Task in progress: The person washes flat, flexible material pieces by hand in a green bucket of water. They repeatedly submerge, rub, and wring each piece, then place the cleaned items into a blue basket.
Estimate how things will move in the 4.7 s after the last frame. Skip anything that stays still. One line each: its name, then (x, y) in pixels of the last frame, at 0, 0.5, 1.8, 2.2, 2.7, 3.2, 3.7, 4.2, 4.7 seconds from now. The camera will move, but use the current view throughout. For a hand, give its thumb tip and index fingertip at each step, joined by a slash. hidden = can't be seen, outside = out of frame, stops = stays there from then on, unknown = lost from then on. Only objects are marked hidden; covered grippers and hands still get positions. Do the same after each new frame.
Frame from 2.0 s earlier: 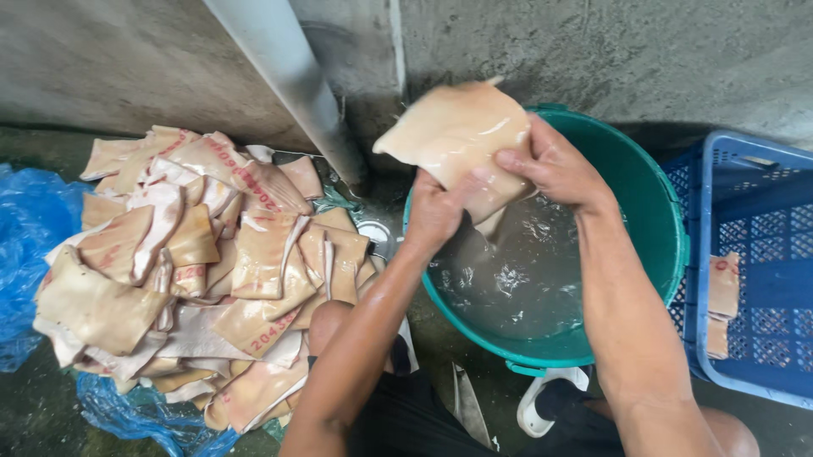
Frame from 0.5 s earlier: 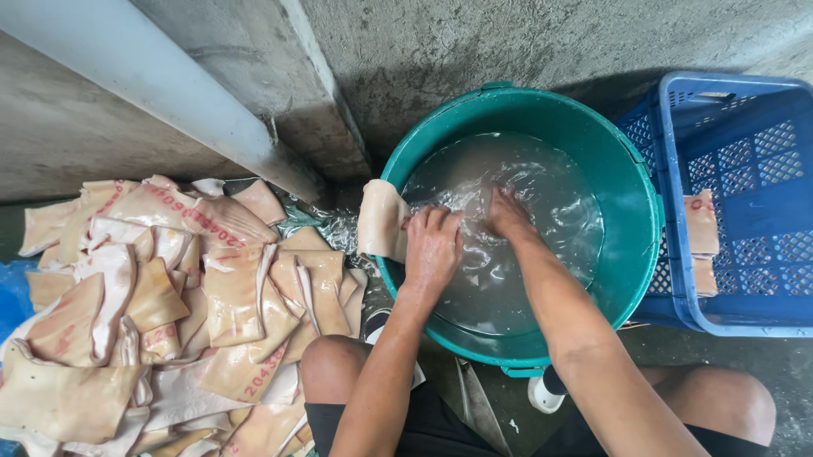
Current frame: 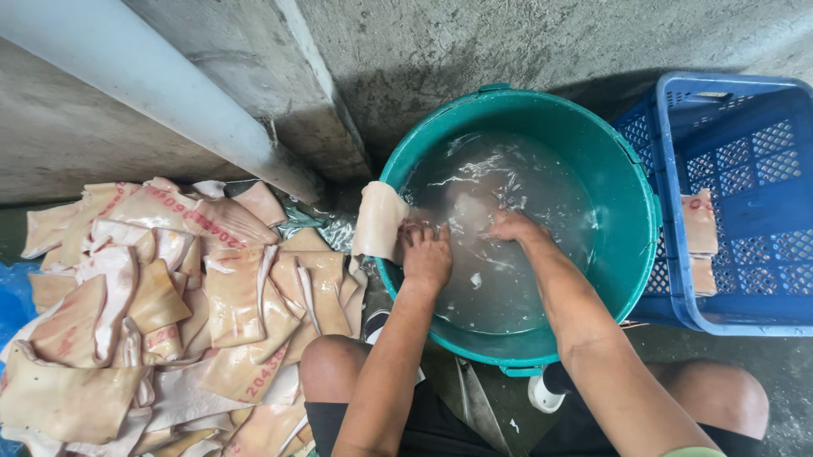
pink pork skin with orange mark: hidden hidden hidden hidden hidden hidden (526, 212) (521, 238) (526, 291)
left hand: (441, 245)/(442, 222) (476, 263)/(448, 223) (470, 213)/(472, 183) (461, 215)/(465, 178) (457, 203)/(457, 171) (450, 194)/(451, 172) (485, 179)/(485, 183) (513, 233)/(497, 217) (526, 249)/(520, 260)
right hand: (478, 234)/(476, 210) (513, 261)/(501, 260) (481, 198)/(481, 182) (482, 211)/(484, 202) (476, 239)/(477, 231) (472, 234)/(472, 226) (581, 203)/(587, 175) (547, 196)/(563, 162) (548, 269)/(551, 243)

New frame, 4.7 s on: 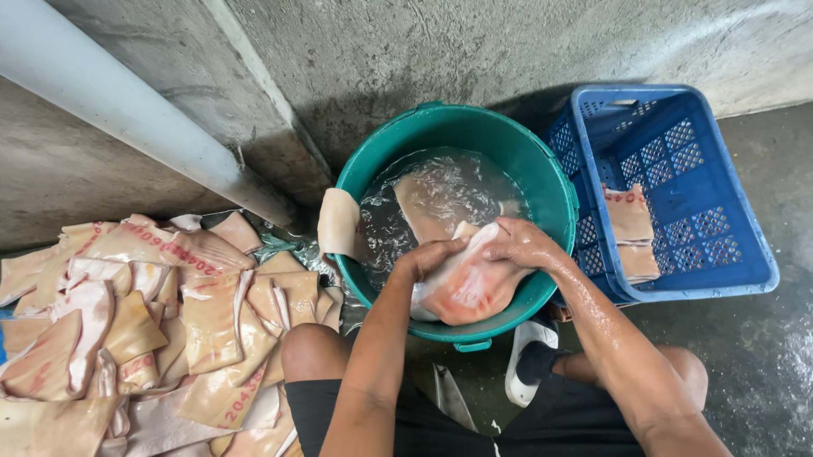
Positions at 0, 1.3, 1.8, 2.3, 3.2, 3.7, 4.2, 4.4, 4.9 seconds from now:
pink pork skin with orange mark: (473, 279) (468, 222) (415, 216) (434, 226) (415, 229) (429, 232) (411, 228) (414, 221) (458, 225)
left hand: (467, 239)/(467, 253) (429, 223)/(428, 227) (400, 203)/(401, 193) (426, 210)/(427, 200) (361, 216)/(363, 203) (387, 228)/(376, 219) (420, 210)/(424, 196) (431, 204)/(439, 199) (438, 216)/(423, 214)
right hand: (489, 256)/(491, 233) (441, 266)/(430, 207) (529, 160)/(525, 165) (445, 205)/(445, 193) (503, 183)/(505, 169) (445, 222)/(450, 201) (445, 203)/(412, 210) (439, 222)/(427, 214) (478, 183)/(494, 175)

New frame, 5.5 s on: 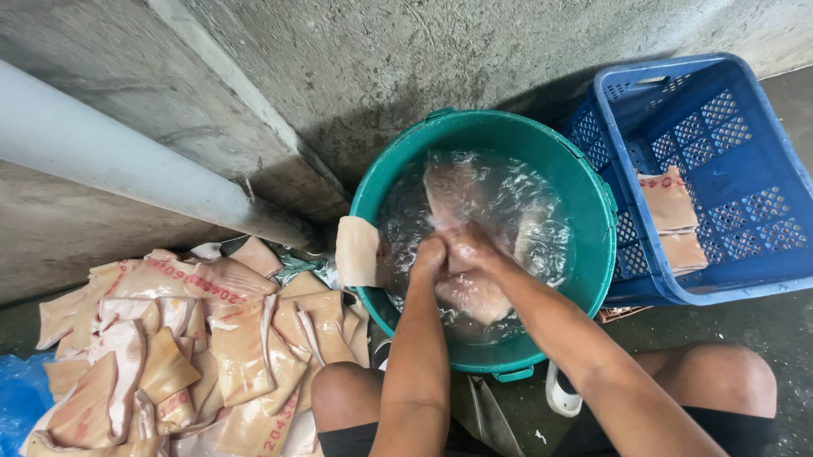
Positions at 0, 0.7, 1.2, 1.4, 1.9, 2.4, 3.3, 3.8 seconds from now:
pink pork skin with orange mark: (457, 216) (448, 225) (451, 225) (453, 226) (463, 240) (480, 244) (474, 231) (457, 226)
left hand: (450, 238)/(452, 244) (446, 215)/(420, 208) (460, 237)/(455, 235) (467, 233)/(453, 228) (441, 221)/(435, 220) (442, 243)/(454, 241) (431, 223)/(438, 221) (449, 222)/(461, 225)
right hand: (444, 246)/(448, 231) (475, 213)/(470, 194) (472, 243)/(466, 222) (478, 206)/(476, 207) (476, 214)/(467, 225) (442, 272)/(446, 266) (450, 254)/(458, 229) (478, 187)/(481, 193)

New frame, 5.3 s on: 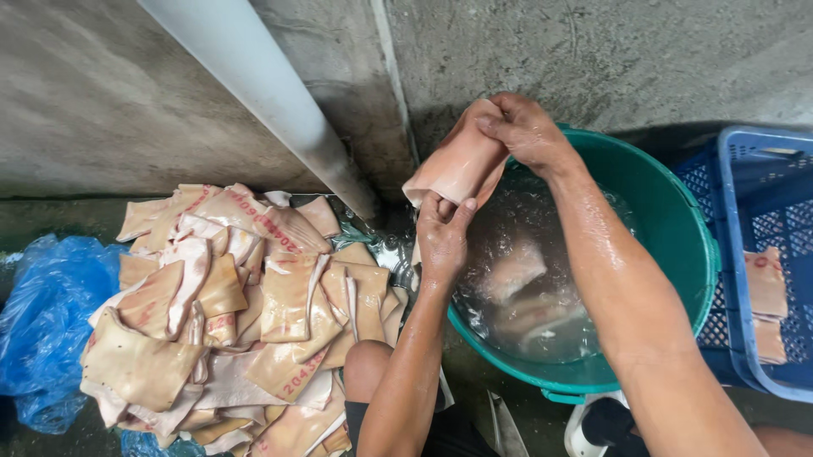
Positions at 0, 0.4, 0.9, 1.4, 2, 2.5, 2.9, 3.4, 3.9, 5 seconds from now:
pale pork skin with red stamp: (440, 235) (440, 235) (440, 235) (426, 235) (423, 209) (453, 194) (561, 219) (659, 243) (763, 263) (773, 270)
pink pork skin with orange mark: (460, 163) (444, 181) (414, 156) (351, 193) (390, 179) (415, 170) (504, 190) (581, 215) (664, 252) (751, 236)
left hand: (475, 200)/(455, 180) (424, 203)/(397, 177) (401, 161)/(377, 140) (361, 191)/(341, 175) (376, 191)/(353, 171) (403, 180)/(388, 150) (495, 264)/(460, 158) (589, 258)/(584, 216) (692, 243)/(684, 211) (776, 238)/(764, 216)
right hand: (481, 122)/(480, 116) (445, 130)/(450, 116) (452, 210)/(461, 194) (430, 233)/(432, 205) (443, 201)/(440, 176) (464, 192)/(472, 169) (590, 203)/(611, 198) (700, 207)/(724, 197) (778, 269)/outside (789, 272)/outside

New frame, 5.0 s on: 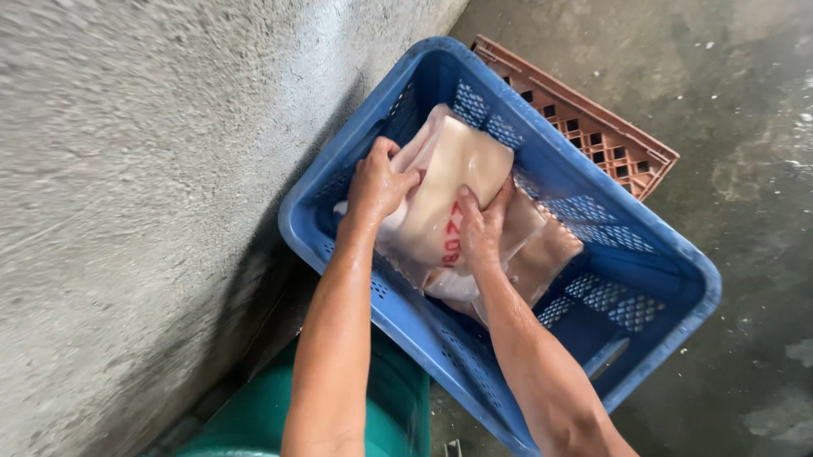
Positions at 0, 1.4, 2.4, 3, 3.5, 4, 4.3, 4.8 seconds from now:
pale pork skin with red stamp: (455, 190) (466, 209) stops
pink pork skin with orange mark: (409, 178) (323, 299) hidden hidden hidden hidden hidden hidden
left hand: (421, 175)/(394, 154) (328, 380)/(238, 320) outside outside outside outside outside outside
right hand: (464, 191)/(500, 168) (329, 343)/(351, 272) outside outside outside outside outside outside

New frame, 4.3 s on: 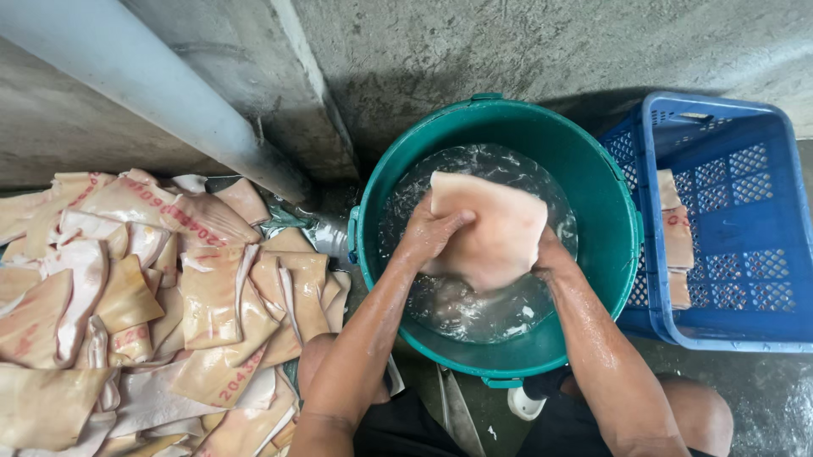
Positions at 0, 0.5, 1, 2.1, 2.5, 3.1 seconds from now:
pinkish pork skin sheet: (489, 228) (512, 199) (469, 240) (476, 227) (480, 209) (449, 211)
left hand: (470, 211)/(461, 185) (485, 243)/(471, 202) (462, 220)/(464, 206) (477, 252)/(433, 191) (474, 230)/(475, 219) (461, 201)/(455, 200)
right hand: (509, 223)/(503, 207) (524, 224)/(530, 211) (504, 246)/(504, 224) (491, 207)/(488, 199) (491, 183)/(502, 177) (463, 228)/(455, 206)

